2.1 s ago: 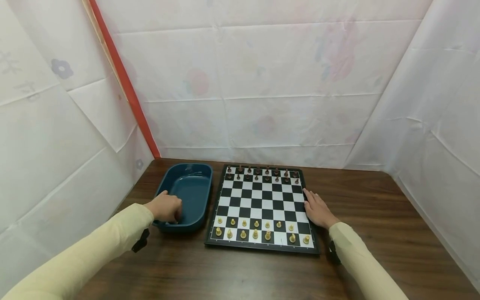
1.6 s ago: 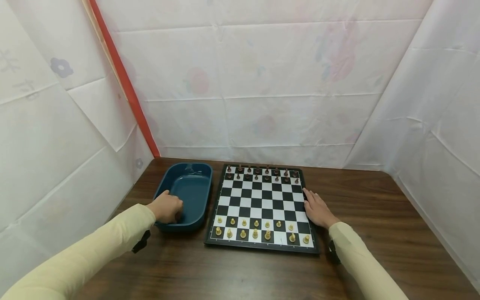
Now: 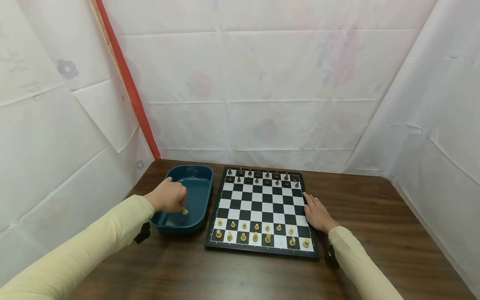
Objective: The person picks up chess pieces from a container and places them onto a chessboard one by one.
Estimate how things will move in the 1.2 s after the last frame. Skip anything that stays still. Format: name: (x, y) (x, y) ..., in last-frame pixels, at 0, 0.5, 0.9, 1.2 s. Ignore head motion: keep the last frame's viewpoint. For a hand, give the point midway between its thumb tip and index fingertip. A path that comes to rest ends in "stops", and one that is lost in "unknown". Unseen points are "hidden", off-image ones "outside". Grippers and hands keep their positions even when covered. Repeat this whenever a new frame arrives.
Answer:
gold chess bishop: (185, 211) (202, 206) (221, 207) (233, 210)
left hand: (174, 209) (193, 205) (211, 205) (223, 209)

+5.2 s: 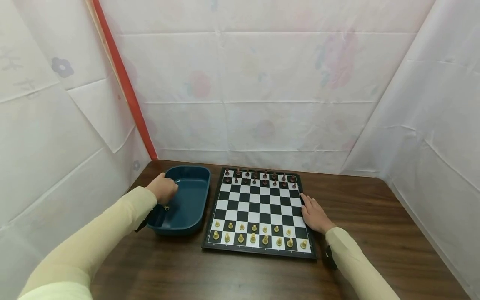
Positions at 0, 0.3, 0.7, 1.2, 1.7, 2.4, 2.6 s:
gold chess pawn: (166, 208) (166, 208) (167, 208) (169, 206) (180, 199) (210, 196) (217, 200)

